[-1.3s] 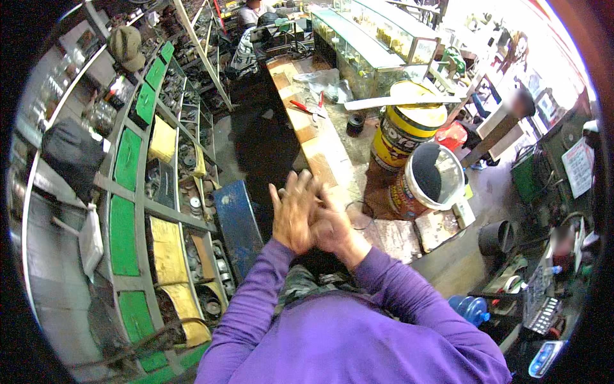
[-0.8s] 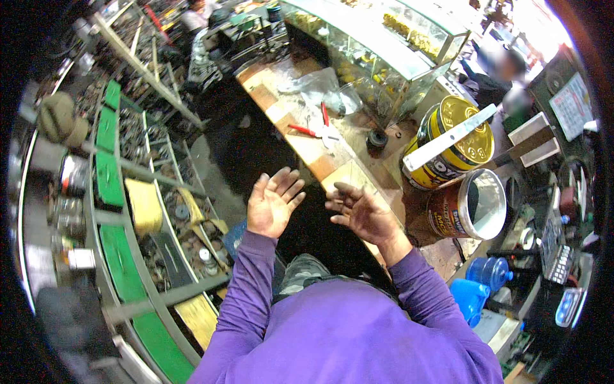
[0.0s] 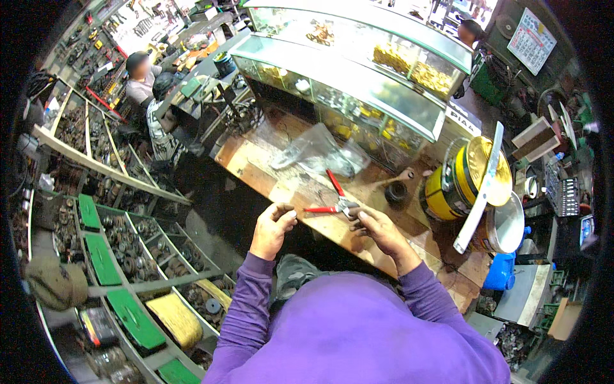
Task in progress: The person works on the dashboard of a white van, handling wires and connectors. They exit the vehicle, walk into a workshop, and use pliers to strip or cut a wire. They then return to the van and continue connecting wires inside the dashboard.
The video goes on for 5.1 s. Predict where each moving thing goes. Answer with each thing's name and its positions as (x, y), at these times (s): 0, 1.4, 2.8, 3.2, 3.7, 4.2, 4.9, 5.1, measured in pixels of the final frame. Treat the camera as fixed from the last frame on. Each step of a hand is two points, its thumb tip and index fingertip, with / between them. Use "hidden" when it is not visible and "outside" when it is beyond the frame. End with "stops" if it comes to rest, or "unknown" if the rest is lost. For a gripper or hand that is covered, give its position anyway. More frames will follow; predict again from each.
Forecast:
long black strip of relay sockets: hidden (312, 110) (270, 174) (279, 180) (295, 168) (264, 154) (292, 157) (300, 148)
left hand: (293, 211)/(293, 206) (322, 112)/(303, 100) (288, 162)/(298, 155) (299, 172)/(309, 167) (303, 176)/(298, 168) (303, 178)/(291, 167) (293, 136)/(297, 132) (300, 132)/(302, 127)
right hand: (360, 215)/(351, 212) (343, 214)/(344, 213) (302, 169)/(316, 159) (308, 172)/(320, 159) (311, 165)/(314, 161) (310, 166)/(314, 164) (299, 177)/(306, 175) (294, 172)/(302, 174)

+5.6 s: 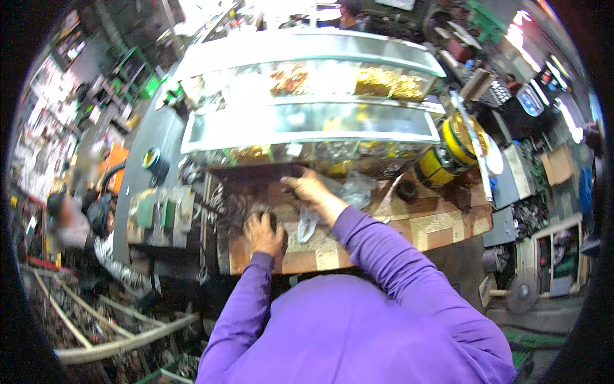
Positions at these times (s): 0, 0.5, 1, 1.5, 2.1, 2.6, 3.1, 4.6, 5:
glass display case lid: (312, 45) (312, 45) (312, 45) (317, 46) (314, 22) (315, 20) (318, 22) (324, 46) (324, 46)
left hand: (279, 226)/(266, 217) (276, 226)/(263, 216) (277, 125)/(273, 109) (295, 53)/(281, 42) (301, 12)/(278, 23) (305, 10)/(283, 17) (301, 15)/(284, 17) (292, 61)/(278, 48) (292, 61)/(278, 47)
right hand: (282, 178)/(283, 178) (277, 176)/(279, 183) (399, 229)/(408, 216) (421, 168)/(426, 156) (355, 59)/(360, 73) (355, 53)/(356, 57) (354, 44)/(356, 48) (402, 130)/(399, 119) (381, 129)/(385, 122)

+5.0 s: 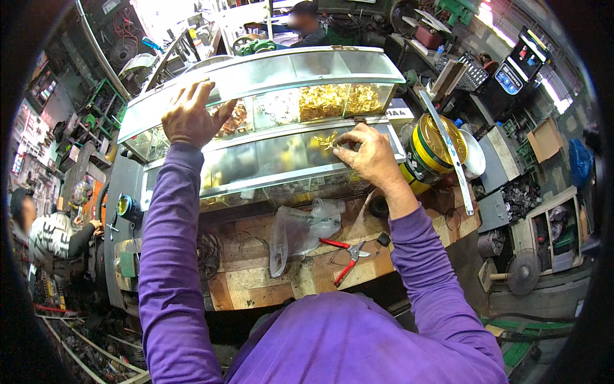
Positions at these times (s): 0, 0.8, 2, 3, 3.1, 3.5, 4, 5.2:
glass display case lid: (261, 74) (261, 74) (259, 74) (248, 53) (250, 43) (252, 50) (260, 73) hidden
small bunch of brass terminals: (329, 143) (351, 144) (351, 144) (351, 144) (351, 144) (351, 144) hidden (420, 273)
left hand: (229, 97)/(211, 86) (229, 98)/(210, 85) (235, 98)/(213, 83) (227, 55)/(205, 66) (223, 38)/(202, 56) (227, 47)/(205, 61) (233, 100)/(212, 84) (370, 269)/(375, 245)
right hand: (337, 154)/(342, 143) (353, 129)/(342, 124) (305, 161)/(313, 143) (386, 33)/(367, 60) (385, 18)/(363, 32) (385, 35)/(372, 49) (340, 155)/(345, 134) (442, 251)/(412, 251)

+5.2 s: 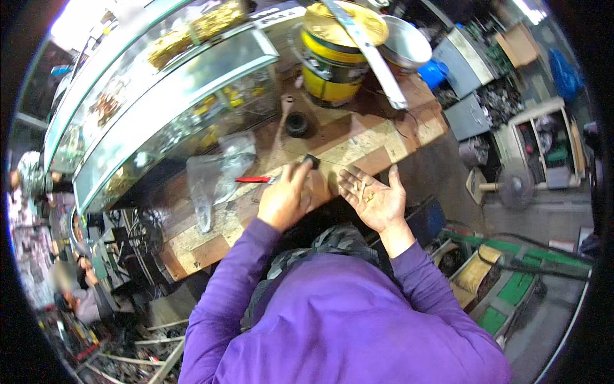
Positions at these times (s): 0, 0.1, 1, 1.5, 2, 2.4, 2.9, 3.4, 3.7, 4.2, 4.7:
small black relay socket: (311, 161) (331, 156) (460, 131) (487, 114) (464, 75) (439, 35) outside outside outside outside outside
small bunch of brass terminals: (366, 194) (381, 193) hidden hidden hidden hidden hidden hidden hidden hidden hidden
left hand: (303, 197)/(302, 168) (311, 180)/(311, 150) (461, 132)/(460, 111) (425, 116)/(420, 109) (424, 120)/(421, 133) (418, 77)/(421, 86) (389, 32)/(389, 40) outside/(317, 2) outside outside outside
right hand: (394, 163)/(351, 167) (413, 166)/(366, 164) (461, 129)/(455, 133) (483, 109)/(483, 115) (459, 71)/(460, 73) (433, 31)/(434, 34) outside outside outside outside outside

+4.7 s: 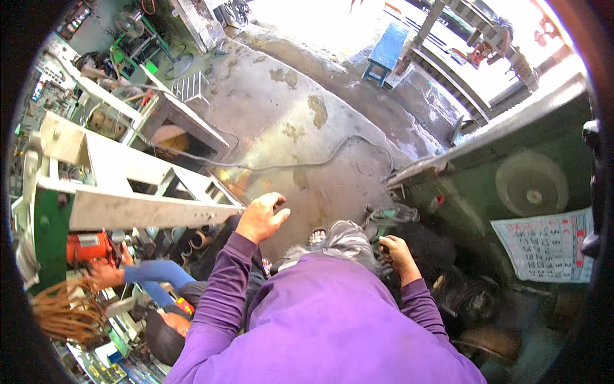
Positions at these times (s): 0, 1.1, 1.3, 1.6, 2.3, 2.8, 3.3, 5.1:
small black relay socket: (384, 249) (326, 45) (320, 40) (298, 10) outside outside outside outside
left hand: (287, 211)/(283, 201) (205, 91)/(206, 96) (200, 66)/(201, 70) (212, 76)/(212, 81) (214, 16)/(215, 18) (234, 35)/(234, 38) (258, 21)/(258, 24) (286, 11)/(285, 12)
right hand: (381, 238)/(380, 242) (327, 40)/(323, 43) (317, 36)/(315, 39) (295, 9)/(295, 9) outside outside outside outside

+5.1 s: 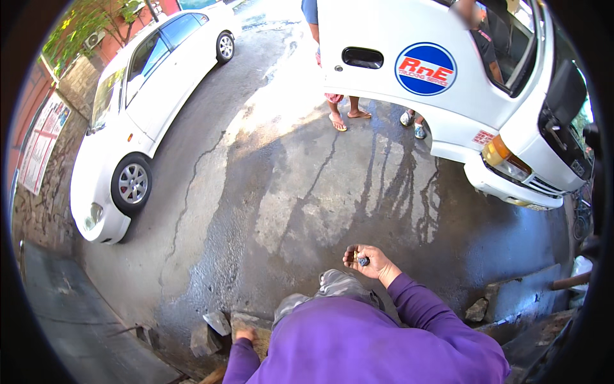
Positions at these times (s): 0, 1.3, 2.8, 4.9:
small black relay socket: (363, 260) (315, 103) (394, 106) hidden
left hand: (255, 332)/(253, 331) (297, 107)/(298, 111) (408, 116)/(399, 124) (505, 74)/(502, 72)
right hand: (361, 256)/(349, 251) (321, 99)/(314, 97) (405, 108)/(396, 107) unknown

